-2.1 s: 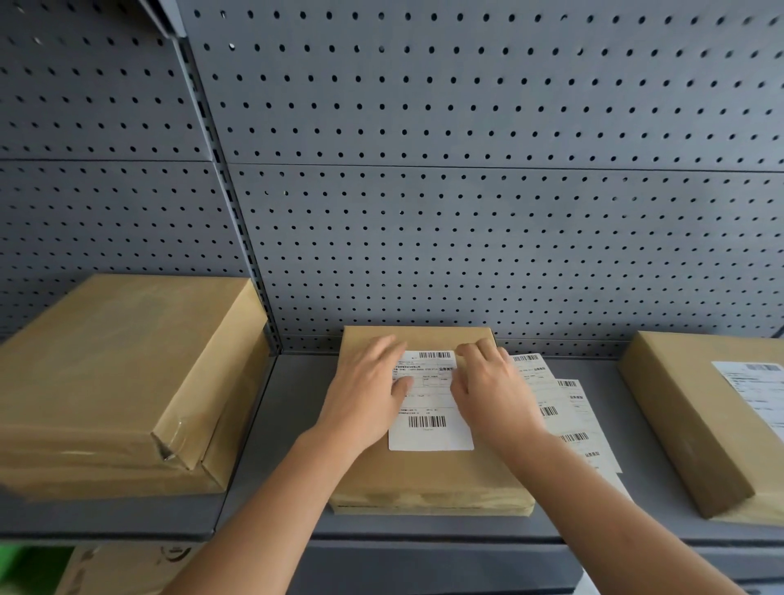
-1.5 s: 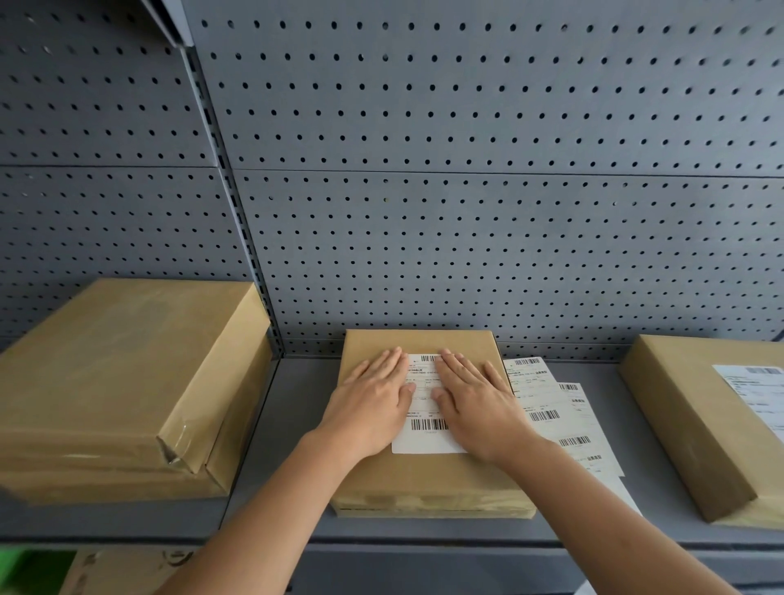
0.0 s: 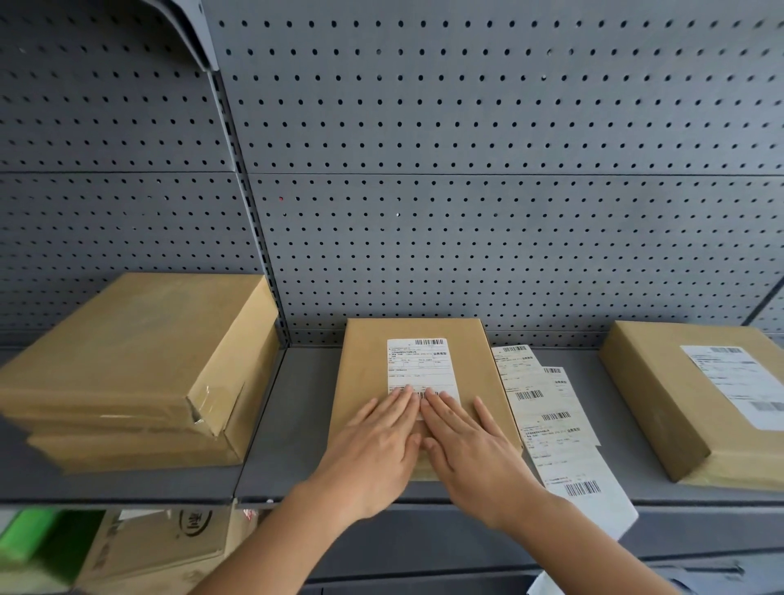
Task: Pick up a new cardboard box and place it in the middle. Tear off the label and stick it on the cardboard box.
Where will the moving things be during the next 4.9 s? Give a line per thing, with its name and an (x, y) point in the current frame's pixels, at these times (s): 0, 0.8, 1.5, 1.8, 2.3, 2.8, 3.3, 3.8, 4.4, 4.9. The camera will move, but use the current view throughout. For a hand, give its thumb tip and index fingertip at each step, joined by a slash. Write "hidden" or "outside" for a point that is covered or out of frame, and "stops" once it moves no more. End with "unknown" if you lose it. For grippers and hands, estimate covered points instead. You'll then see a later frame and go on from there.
brown cardboard box with label: (423, 393) (423, 399) (516, 363) (657, 340) outside outside outside (781, 363) stops
left hand: (418, 429)/(419, 383) (353, 402)/(332, 395) (451, 367)/(453, 357) (597, 344)/(584, 332) (760, 349)/(720, 348) (766, 365)/(726, 372) (763, 361)/(690, 340) (603, 292)/(573, 280) (265, 283)/(248, 274) (21, 340)/(5, 335)
right hand: (426, 434)/(421, 390) (493, 410)/(517, 388) (612, 374)/(609, 356) (777, 349)/(759, 338) outside outside outside outside (447, 275)/(445, 257) (252, 311)/(258, 292)

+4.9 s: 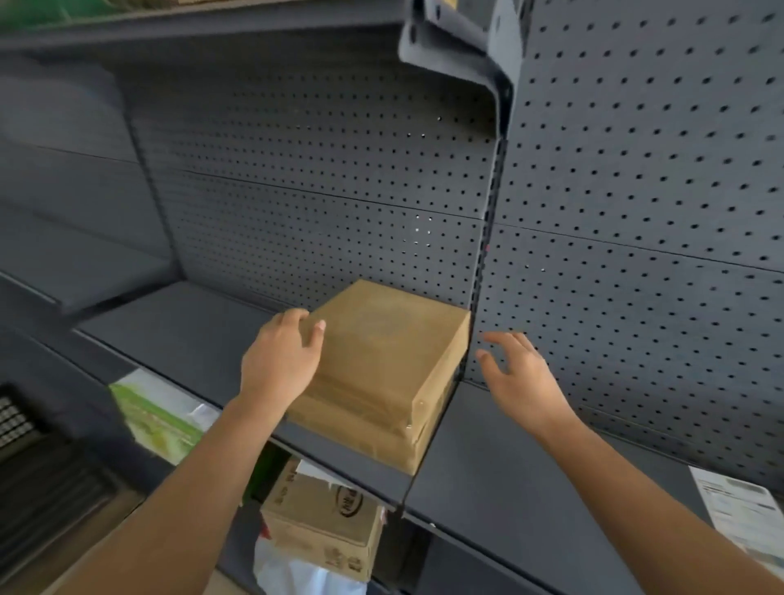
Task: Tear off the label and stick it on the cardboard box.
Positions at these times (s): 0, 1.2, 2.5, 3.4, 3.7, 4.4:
brown taped cardboard box: (380, 350) (463, 373) (618, 498) (603, 491) stops
white label backing strip: (741, 515) (741, 515) (741, 515) (741, 515) (741, 515) outside
left hand: (318, 318)/(303, 310) (395, 348)/(374, 360) (553, 486)/(518, 481) outside outside outside
right hand: (478, 348)/(480, 330) (538, 377)/(533, 360) (721, 532)/(713, 503) outside outside outside

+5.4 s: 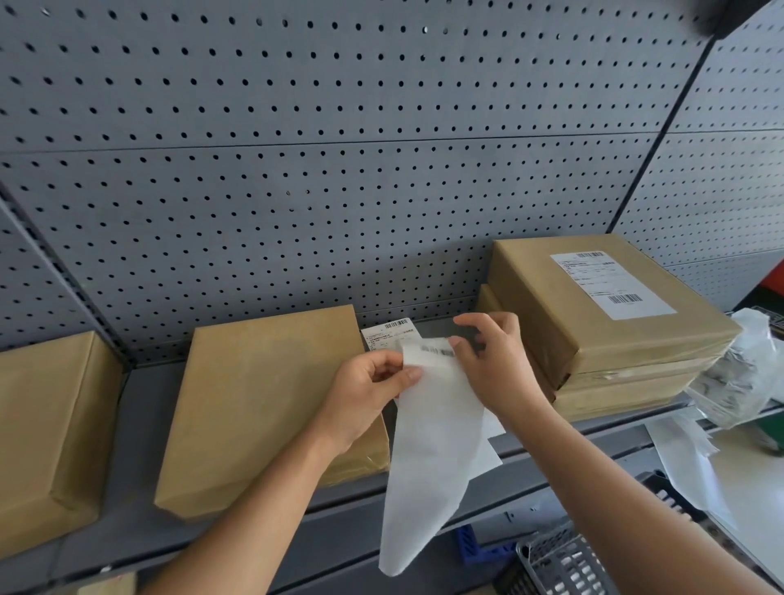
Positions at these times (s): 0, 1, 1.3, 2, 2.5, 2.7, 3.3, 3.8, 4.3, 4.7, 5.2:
white shipping label: (431, 353) (426, 356) (435, 341) (444, 339) (460, 320) (455, 328) (461, 327) (463, 315) (465, 316) (468, 298) (460, 304)
white label backing strip: (435, 436) (432, 436) (435, 433) (434, 434) (454, 429) (459, 433) (443, 440) (455, 442) (447, 447) (434, 446) (439, 443)
left hand: (416, 372)/(417, 371) (422, 380)/(428, 375) (426, 387)/(434, 355) (420, 385)/(420, 351) (438, 409)/(447, 396) (449, 373)/(451, 374) (445, 379)/(447, 364) (463, 381)/(457, 371) (433, 370)/(441, 366) (436, 387)/(435, 378) (406, 331)/(399, 367)
right hand: (456, 337)/(455, 322) (437, 346)/(437, 348) (448, 329)/(447, 333) (468, 349)/(465, 350) (482, 304)/(475, 303) (472, 315)/(465, 314) (484, 308)/(474, 309) (488, 290)/(481, 290) (488, 286)/(479, 287) (500, 264)/(493, 264) (489, 271)/(481, 271)

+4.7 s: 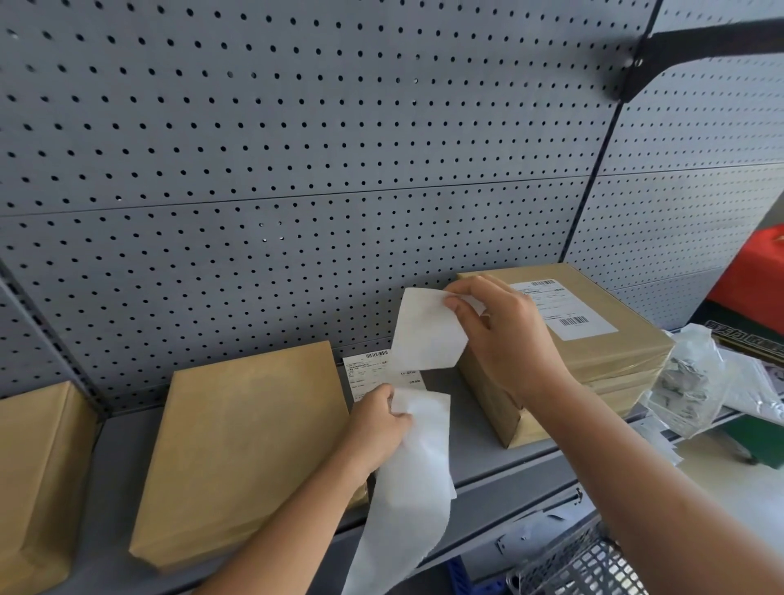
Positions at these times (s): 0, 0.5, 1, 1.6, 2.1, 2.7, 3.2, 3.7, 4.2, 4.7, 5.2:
white shipping label: (428, 329) (420, 334) (352, 346) (296, 380) (252, 405) (250, 418) (248, 423) stops
white label backing strip: (410, 472) (413, 468) (391, 470) stops
left hand: (409, 414)/(408, 405) (377, 362)/(372, 397) (332, 342)/(349, 353) (262, 365)/(275, 367) (219, 392)/(232, 396) (220, 402)/(210, 389) (220, 404)/(207, 388) (244, 395)/(246, 364) (229, 403)/(226, 370) (244, 423)/(244, 386) (213, 440)/(208, 402)
right hand: (453, 297)/(448, 297) (445, 304)/(438, 304) (387, 347)/(379, 345) (345, 354)/(345, 336) (300, 380)/(296, 384) (291, 388)/(292, 370) (289, 394)/(289, 372) (257, 399)/(253, 378) (269, 401)/(278, 366) (253, 429)/(251, 392) (298, 418)/(305, 383)

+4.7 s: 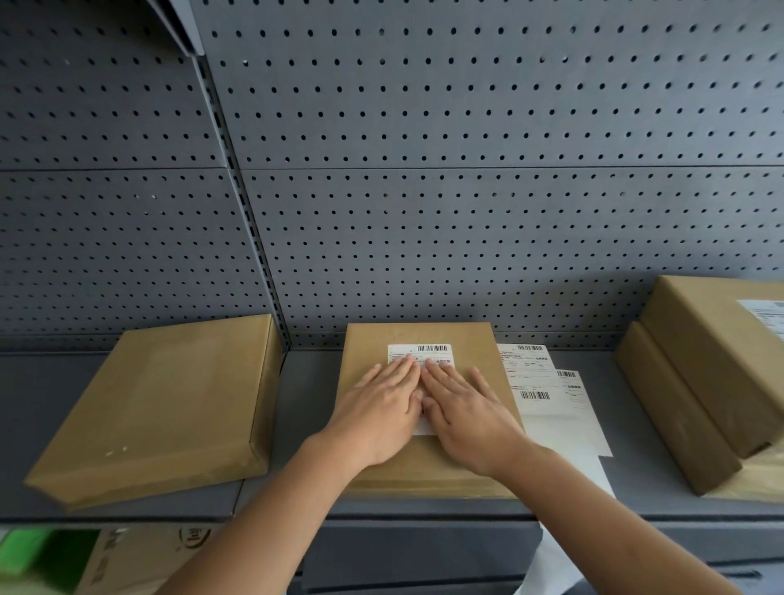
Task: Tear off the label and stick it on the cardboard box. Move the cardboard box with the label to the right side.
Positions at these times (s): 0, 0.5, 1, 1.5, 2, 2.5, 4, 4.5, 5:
brown taped cardboard box: (425, 407) (425, 407) (425, 407) (425, 407) (425, 410) (502, 365) outside outside outside
white shipping label: (421, 383) (421, 383) (421, 383) (421, 383) (423, 390) (502, 336) outside outside outside
left hand: (418, 387)/(416, 352) (391, 396)/(383, 359) (424, 444)/(420, 394) (358, 428)/(341, 384) (360, 415)/(353, 404) (427, 372)/(430, 353) outside/(774, 298) (664, 261)/(616, 249) (361, 269)/(336, 261)
right hand: (427, 396)/(423, 360) (468, 397)/(472, 363) (432, 444)/(424, 396) (493, 440)/(501, 392) (494, 420)/(496, 400) (594, 361)/(590, 344) outside outside (585, 234)/(582, 212)

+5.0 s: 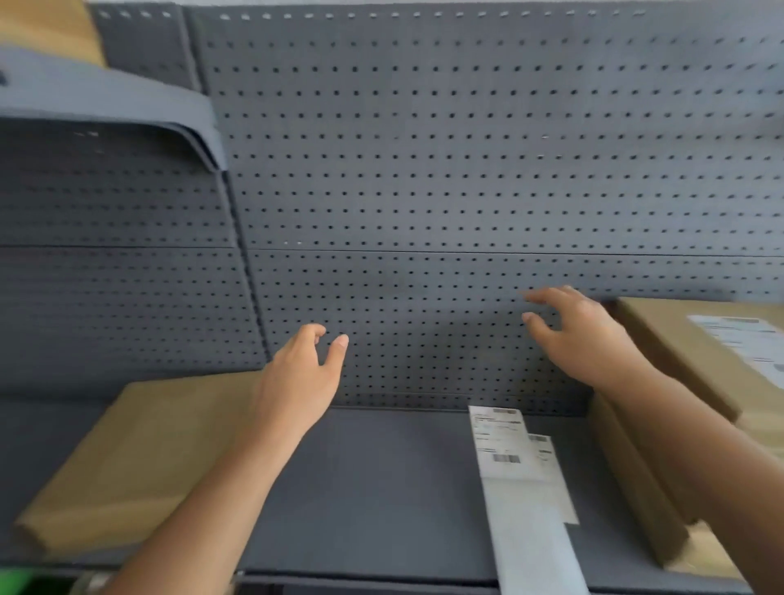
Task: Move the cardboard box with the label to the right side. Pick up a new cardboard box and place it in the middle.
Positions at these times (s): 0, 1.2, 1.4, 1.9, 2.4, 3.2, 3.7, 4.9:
brown cardboard box with white specks: (141, 456) (147, 457) (150, 456) (253, 445) (364, 451) (375, 461) stops
white label backing strip: (524, 509) (524, 509) (524, 509) (524, 509) (524, 509) (524, 509) (524, 509) (567, 532)
left hand: (333, 334)/(315, 326) (65, 460)/(75, 474) (69, 459)/(79, 473) (181, 440)/(189, 444) (299, 446)/(304, 451) (316, 453)/(298, 428) (450, 435)/(452, 405) (492, 450)/(502, 459)
right hand: (517, 310)/(518, 292) (214, 437)/(238, 414) (218, 437)/(240, 415) (324, 425)/(335, 411) (429, 438)/(430, 430) (452, 441)/(462, 429) (541, 463)/(545, 440) (556, 434)/(544, 431)

